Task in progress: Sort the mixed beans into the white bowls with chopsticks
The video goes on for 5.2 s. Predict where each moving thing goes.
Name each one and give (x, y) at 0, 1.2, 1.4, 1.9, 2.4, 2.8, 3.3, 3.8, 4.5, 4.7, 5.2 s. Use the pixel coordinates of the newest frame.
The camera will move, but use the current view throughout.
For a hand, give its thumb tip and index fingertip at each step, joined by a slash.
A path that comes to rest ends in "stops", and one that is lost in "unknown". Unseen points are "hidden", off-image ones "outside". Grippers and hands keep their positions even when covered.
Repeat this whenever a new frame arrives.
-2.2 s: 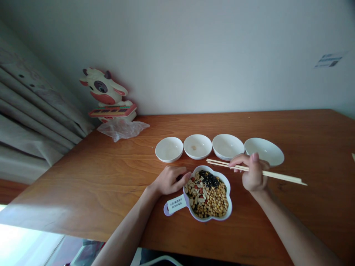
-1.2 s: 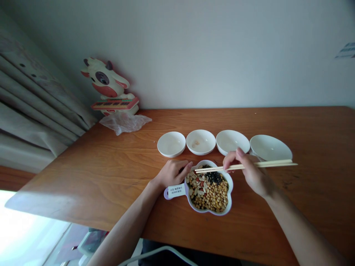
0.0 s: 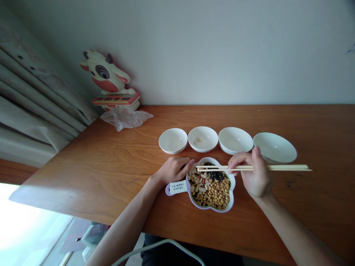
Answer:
pair of wooden chopsticks: (254, 168) (255, 153) (256, 159) (229, 133) (231, 128) (194, 137) (187, 139) (288, 138) (284, 142) (282, 143) hidden
left hand: (194, 164)/(188, 172) (194, 163)/(187, 171) (194, 164)/(187, 171) (194, 163)/(188, 171) (193, 164)/(189, 171) (193, 164)/(190, 172) (193, 164)/(194, 167) (194, 164)/(190, 171) stops
right hand: (258, 148)/(231, 170) (255, 137)/(240, 148) (248, 142)/(231, 150) (218, 122)/(216, 145) (217, 116)/(215, 141) (182, 124)/(183, 145) (175, 125)/(178, 148) (279, 119)/(259, 141) (266, 128)/(257, 148) (265, 129)/(257, 150) unknown

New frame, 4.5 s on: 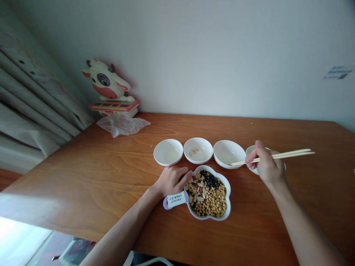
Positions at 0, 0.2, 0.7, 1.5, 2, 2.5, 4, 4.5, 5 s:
pair of wooden chopsticks: (272, 157) (271, 158) hidden hidden (279, 173) (243, 192) (235, 194) (233, 195) (245, 190)

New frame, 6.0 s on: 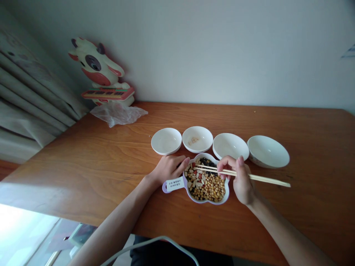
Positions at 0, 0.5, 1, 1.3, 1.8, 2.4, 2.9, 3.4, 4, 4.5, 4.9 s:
pair of wooden chopsticks: (242, 175) (235, 181) (240, 179) (236, 180) (237, 189) (246, 183) (251, 173) (256, 168) (251, 175) (249, 174) (246, 181)
right hand: (241, 159)/(220, 174) (229, 166)/(215, 177) (239, 163)/(218, 178) (228, 165)/(216, 181) (224, 178)/(213, 185) (237, 167)/(221, 179) (247, 155)/(228, 162) (252, 150)/(234, 157) (246, 158)/(227, 177) (249, 156)/(229, 178) (244, 168)/(225, 188)

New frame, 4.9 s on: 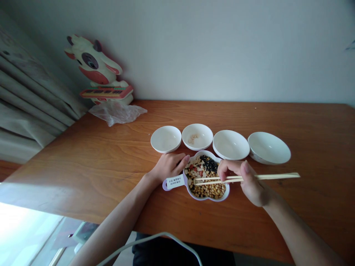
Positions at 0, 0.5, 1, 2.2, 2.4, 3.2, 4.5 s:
pair of wooden chopsticks: (247, 178) (243, 183) (242, 184) (240, 186) (242, 187) (264, 166) (249, 171)
right hand: (245, 164)/(226, 185) (240, 170)/(221, 187) (235, 172)/(218, 188) (233, 175)/(217, 188) (232, 175)/(217, 189) (278, 149)/(242, 157) (247, 153)/(226, 173)

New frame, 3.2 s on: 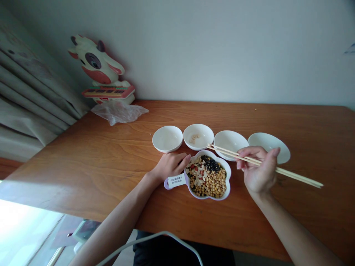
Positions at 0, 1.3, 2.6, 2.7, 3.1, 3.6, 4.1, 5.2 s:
pair of wooden chopsticks: (265, 166) (250, 170) (245, 169) (245, 168) (245, 168) (263, 164) (258, 163) (251, 166)
right hand: (278, 149)/(243, 157) (248, 152)/(227, 172) (248, 151)/(225, 171) (250, 150)/(225, 170) (249, 151)/(225, 170) (279, 148)/(244, 157) (264, 145)/(240, 153) (245, 149)/(228, 167)

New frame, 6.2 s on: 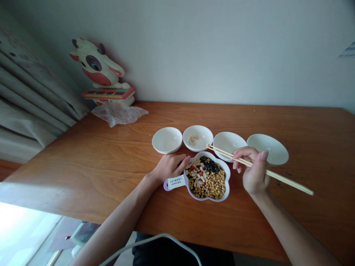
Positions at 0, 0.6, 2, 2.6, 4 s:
pair of wooden chopsticks: (260, 169) (256, 167) (244, 175) (238, 176) (251, 175)
right hand: (266, 153)/(236, 160) (259, 152)/(232, 159) (240, 159)/(222, 173) (230, 162)/(216, 174) (243, 158)/(232, 183)

